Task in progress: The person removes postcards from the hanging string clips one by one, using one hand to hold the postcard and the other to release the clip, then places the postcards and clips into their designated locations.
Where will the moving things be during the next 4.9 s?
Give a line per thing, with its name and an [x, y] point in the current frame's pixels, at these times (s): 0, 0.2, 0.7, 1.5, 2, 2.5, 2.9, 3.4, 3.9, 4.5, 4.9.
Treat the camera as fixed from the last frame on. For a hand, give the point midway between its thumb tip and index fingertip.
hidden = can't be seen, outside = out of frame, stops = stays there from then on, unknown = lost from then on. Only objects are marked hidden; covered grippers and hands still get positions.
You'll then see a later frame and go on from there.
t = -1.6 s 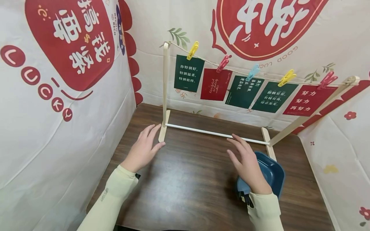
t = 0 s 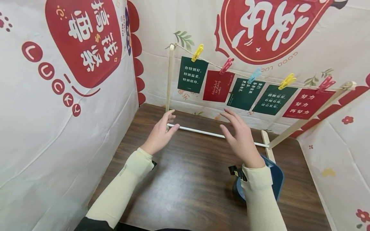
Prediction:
green postcard with white text: [192, 75] [192, 75] [192, 75] [192, 75] [192, 75] [190, 75] [188, 77] [188, 78] [188, 81] [188, 85] [185, 91]
yellow clothespin: [198, 53] [198, 53] [198, 53] [198, 53] [198, 53] [201, 53] [198, 54] [197, 56] [203, 48] [209, 48] [218, 58]
left hand: [183, 118] [186, 114] [188, 102] [187, 87] [188, 84] [185, 85] [184, 89] [184, 92] [184, 94] [183, 97] [183, 104]
right hand: [226, 119] [225, 113] [223, 94] [217, 65] [210, 52] [209, 44] [207, 46] [207, 48] [215, 42] [220, 43] [220, 54]

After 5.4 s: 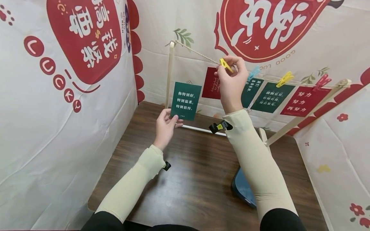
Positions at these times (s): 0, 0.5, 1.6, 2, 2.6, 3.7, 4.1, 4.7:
green postcard with white text: [186, 101] [184, 112] [181, 120] [182, 126] [180, 135] [180, 145] [179, 147] [179, 148]
yellow clothespin: [226, 65] [233, 75] [241, 96] [241, 101] [241, 113] [248, 129] [252, 133] [256, 140]
left hand: [183, 113] [182, 123] [179, 131] [179, 137] [178, 145] [178, 154] stops
right hand: [227, 60] [236, 69] [245, 92] [245, 98] [245, 109] [254, 129] [258, 133] [262, 139]

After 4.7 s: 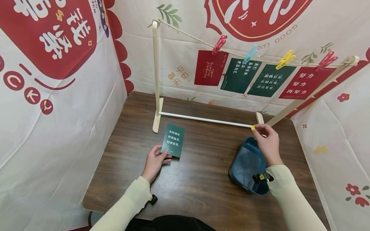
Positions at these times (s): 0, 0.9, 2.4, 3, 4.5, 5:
green postcard with white text: [173, 141] [172, 143] [170, 146] [173, 149] stops
yellow clothespin: [253, 128] [251, 152] [245, 156] stops
right hand: [259, 127] [254, 148] [251, 154] [256, 151] [253, 145] [250, 143]

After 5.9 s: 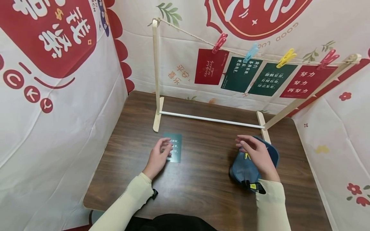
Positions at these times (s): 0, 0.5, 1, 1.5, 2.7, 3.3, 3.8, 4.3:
left hand: [177, 142] [177, 143] [177, 142] [179, 140] [184, 138] [183, 135] [182, 132] [181, 130]
right hand: [244, 139] [245, 140] [245, 140] [242, 137] [240, 135] [238, 132] [237, 131] [234, 129]

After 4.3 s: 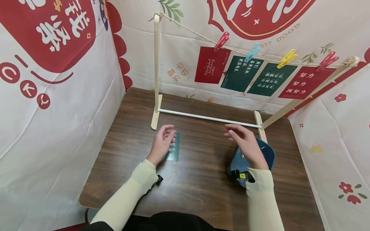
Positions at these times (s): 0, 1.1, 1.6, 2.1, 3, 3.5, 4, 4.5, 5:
left hand: [180, 129] [181, 125] [182, 120] [188, 117] [193, 108] [198, 95] [200, 88] [205, 80] [201, 82]
right hand: [233, 128] [228, 124] [226, 123] [224, 120] [221, 114] [221, 100] [224, 85] [239, 43] [229, 36]

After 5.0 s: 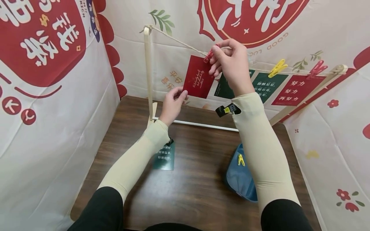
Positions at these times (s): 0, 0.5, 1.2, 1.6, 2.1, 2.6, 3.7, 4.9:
red postcard with cursive script: [199, 77] [198, 81] [185, 92] [181, 108] [173, 122] [170, 135] [165, 147] [166, 152]
pink-red clothespin: [209, 56] [219, 46] [232, 58] [236, 81] [244, 112] [253, 136] [248, 158] [248, 157]
left hand: [194, 90] [191, 96] [185, 110] [180, 124] [172, 136] [169, 147] [164, 152] [162, 156]
right hand: [218, 45] [233, 39] [241, 60] [245, 86] [252, 113] [257, 136] [253, 160] [252, 158]

